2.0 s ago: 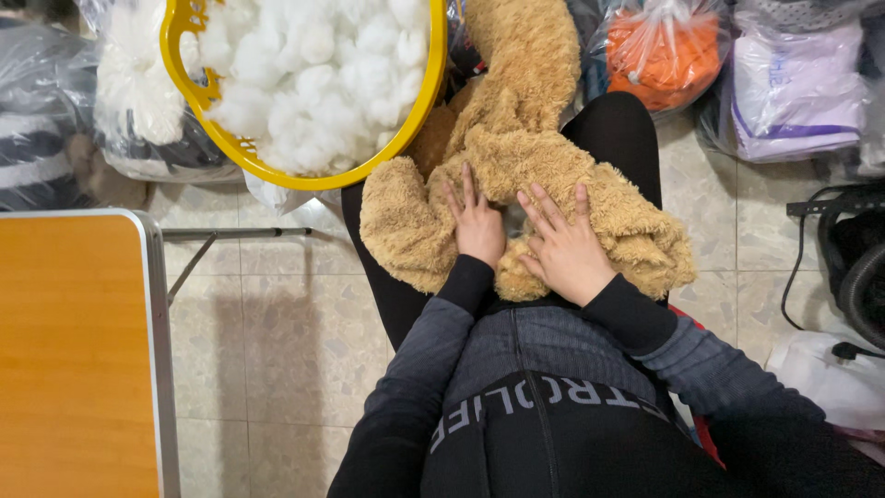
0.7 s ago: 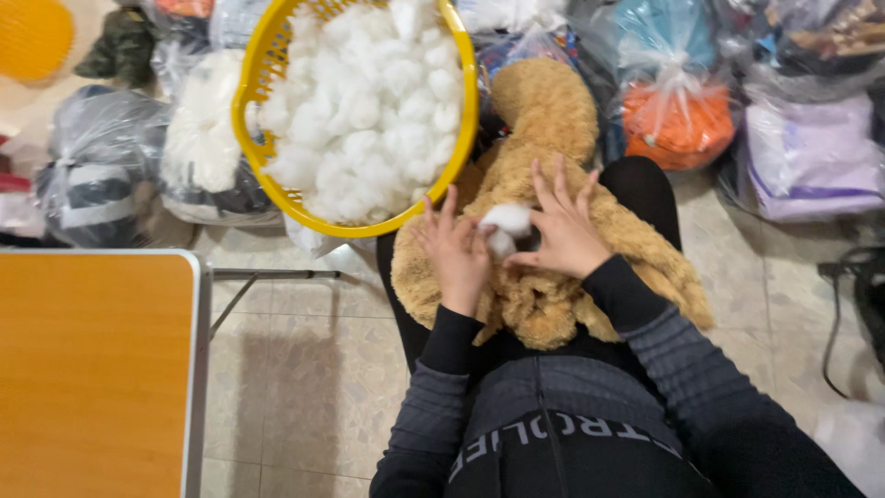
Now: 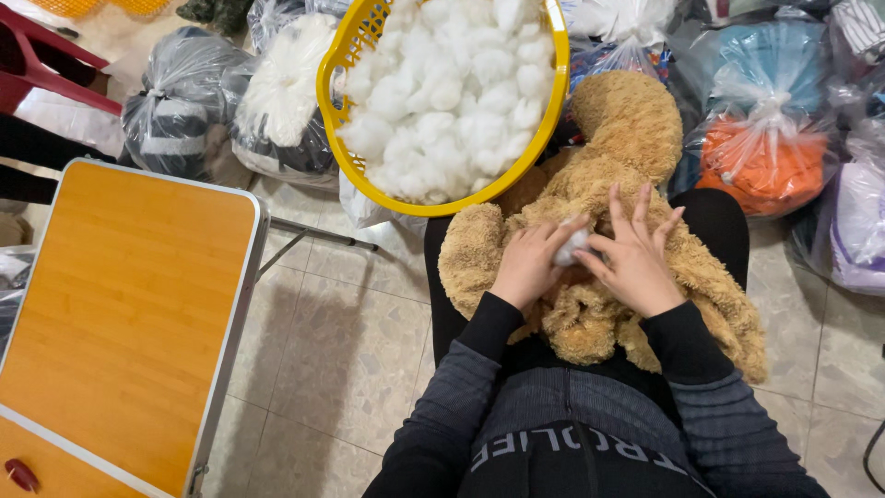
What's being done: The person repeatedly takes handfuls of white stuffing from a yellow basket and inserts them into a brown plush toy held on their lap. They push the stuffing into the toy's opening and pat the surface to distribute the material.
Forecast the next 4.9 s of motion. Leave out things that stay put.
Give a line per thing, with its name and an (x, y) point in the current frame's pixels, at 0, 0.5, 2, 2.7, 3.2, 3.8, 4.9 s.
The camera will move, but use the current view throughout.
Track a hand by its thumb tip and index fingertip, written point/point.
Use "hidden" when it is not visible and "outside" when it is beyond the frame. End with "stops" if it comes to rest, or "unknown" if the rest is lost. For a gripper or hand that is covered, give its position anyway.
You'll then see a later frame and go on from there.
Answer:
brown plush toy: (597, 235) (589, 228) (558, 220) (599, 212) (601, 218) (600, 218) (590, 214)
clump of white stuffing: (571, 246) (530, 220) hidden hidden hidden hidden hidden
left hand: (569, 260)/(584, 217) (545, 232)/(523, 187) (451, 113)/(431, 85) (563, 250)/(564, 225) (552, 272)/(555, 234) (590, 263)/(586, 243) (563, 240)/(567, 239)
right hand: (576, 257)/(582, 250) (558, 256)/(570, 213) (498, 182)/(506, 136) (603, 251)/(603, 211) (615, 273)/(608, 262) (610, 269)/(614, 235) (598, 237)/(609, 233)

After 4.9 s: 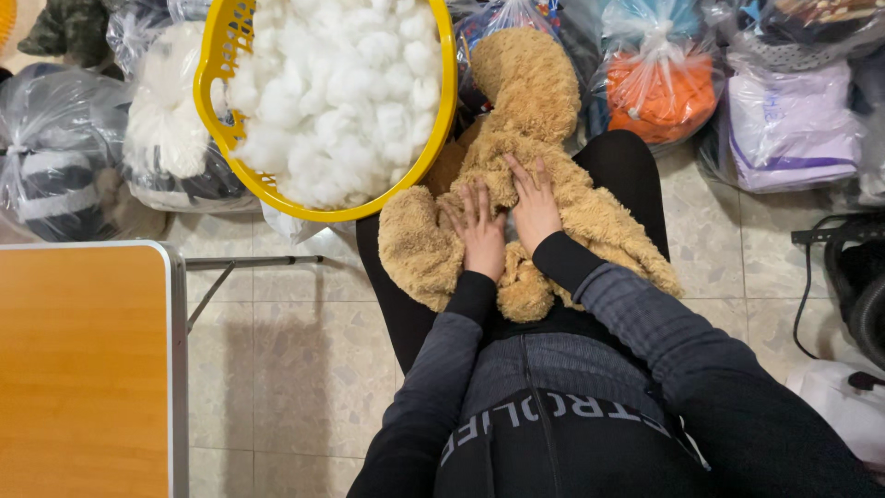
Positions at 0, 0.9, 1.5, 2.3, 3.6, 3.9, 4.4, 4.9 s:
brown plush toy: (520, 194) (520, 198) (518, 191) (518, 198) (522, 199) (519, 199) (515, 212) (505, 223)
clump of white stuffing: hidden (515, 223) (507, 223) (505, 232) (507, 223) (503, 225) (483, 217) (375, 162)
left hand: (500, 224)/(503, 223) (500, 232)/(497, 236) (493, 230)/(491, 229) (488, 240)/(496, 237) (494, 240)/(488, 202) (502, 250)/(499, 202) (465, 240)/(462, 205) (376, 189)/(339, 155)
right hand: (532, 216)/(541, 210) (537, 217)/(525, 223) (521, 217)/(534, 206) (517, 225)/(518, 227) (525, 240)/(524, 211) (534, 226)/(525, 222) (520, 218)/(509, 209) (389, 156)/(397, 126)

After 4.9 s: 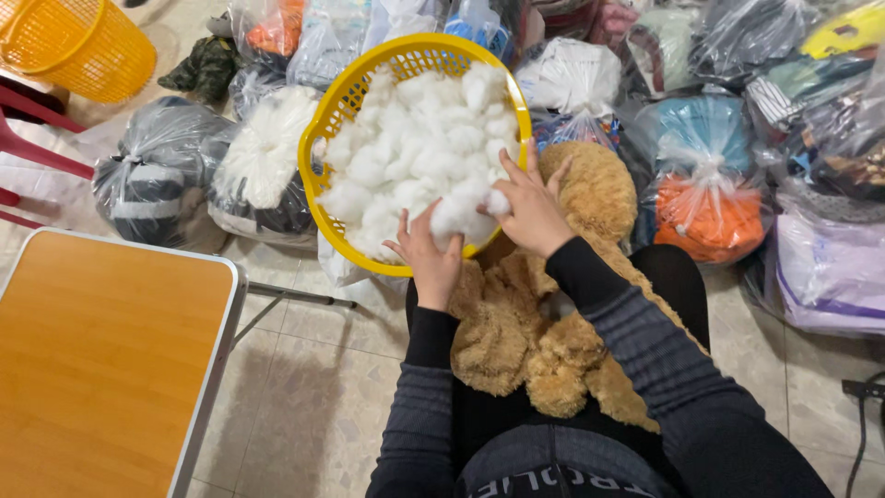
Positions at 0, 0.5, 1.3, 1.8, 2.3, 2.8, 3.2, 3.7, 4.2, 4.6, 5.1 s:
brown plush toy: (567, 297) (567, 297) (567, 297) (567, 297) (581, 281) (584, 280) (582, 276) (579, 272) stops
clump of white stuffing: hidden hidden hidden hidden hidden hidden hidden hidden (553, 294) (549, 292) (572, 297)
left hand: (460, 236)/(437, 202) (447, 182)/(427, 151) (472, 194)/(457, 168) (526, 229)/(510, 190) (568, 299)/(564, 272) (569, 299)/(567, 275) (565, 299)/(566, 289) (563, 312)/(552, 299) (551, 294)/(546, 298) (542, 296)/(544, 296) (554, 296)/(556, 296)
right hand: (481, 210)/(491, 186) (457, 190)/(454, 153) (481, 194)/(489, 158) (549, 221)/(565, 181) (595, 285)/(605, 252) (593, 299)/(594, 281) (596, 292)/(601, 268) (599, 297)/(600, 295) (590, 288)/(597, 281) (598, 291)/(600, 292) (596, 298)/(597, 293)

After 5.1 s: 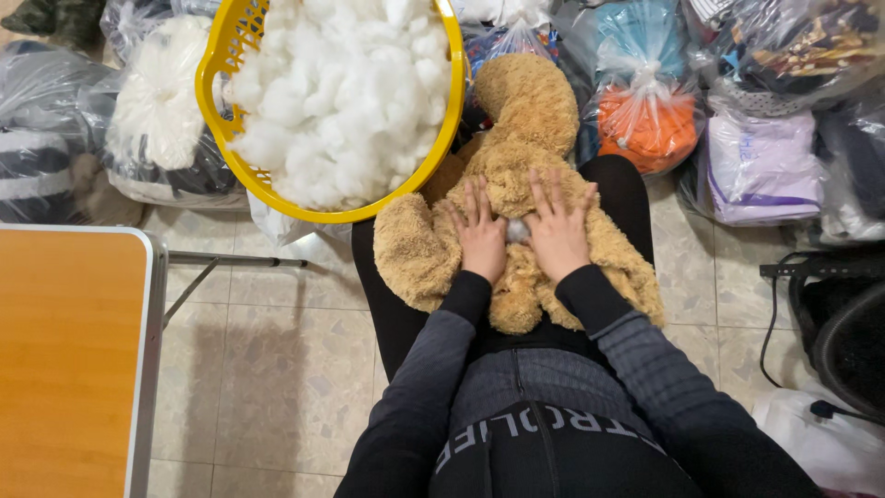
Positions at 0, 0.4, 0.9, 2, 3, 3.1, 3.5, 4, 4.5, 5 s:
brown plush toy: (517, 205) (517, 212) (518, 226) (473, 229) (527, 215) (529, 214) stops
clump of white stuffing: (516, 231) (509, 234) (499, 245) hidden hidden hidden hidden hidden hidden hidden
left hand: (498, 232)/(500, 232) (500, 229)/(499, 234) (478, 252)/(492, 242) (297, 109)/(249, 99) (518, 248)/(517, 245) (515, 248)/(510, 241) (492, 275)/(491, 248) (520, 246)/(522, 245) (512, 248)/(512, 253) (513, 247)/(513, 250)
right hand: (538, 229)/(539, 224) (527, 235)/(536, 235) (522, 241)/(515, 244) (356, 90)/(347, 24) (539, 235)/(540, 204) (546, 236)/(541, 220) (548, 262)/(539, 236) (542, 277)/(552, 234) (540, 270)/(549, 232) (538, 270)/(546, 235)

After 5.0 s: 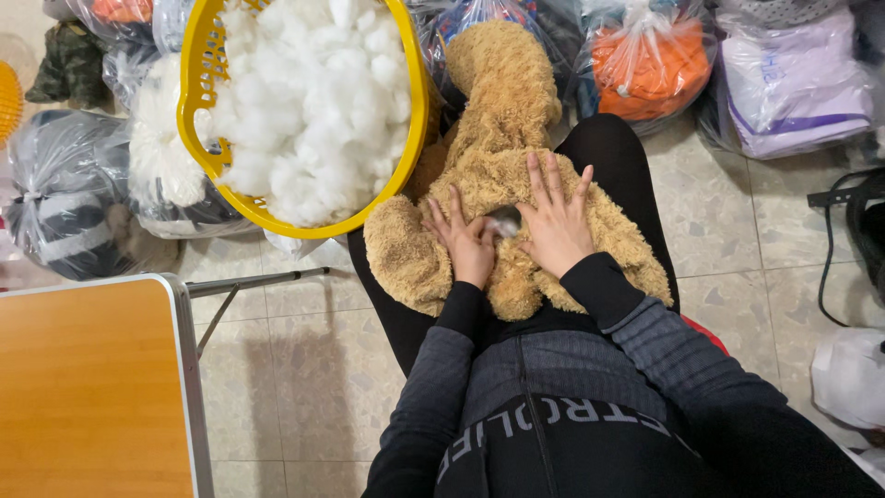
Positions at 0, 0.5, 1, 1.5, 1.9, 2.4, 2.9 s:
brown plush toy: (509, 191) (510, 186) (510, 191) (500, 201) (491, 208) (468, 205) (457, 200)
clump of white stuffing: (499, 227) (496, 230) (492, 232) (456, 233) (409, 230) (263, 168) hidden
left hand: (494, 225)/(495, 229) (498, 224)/(493, 219) (489, 233)/(493, 230) (446, 232)/(426, 206) (408, 229)/(371, 209) (268, 156)/(235, 160) (290, 110)/(244, 89)
right hand: (520, 246)/(524, 208) (522, 242)/(522, 207) (519, 243)/(520, 203) (484, 243)/(483, 229) (456, 226)/(452, 209) (399, 223)/(391, 198) (398, 214)/(392, 182)

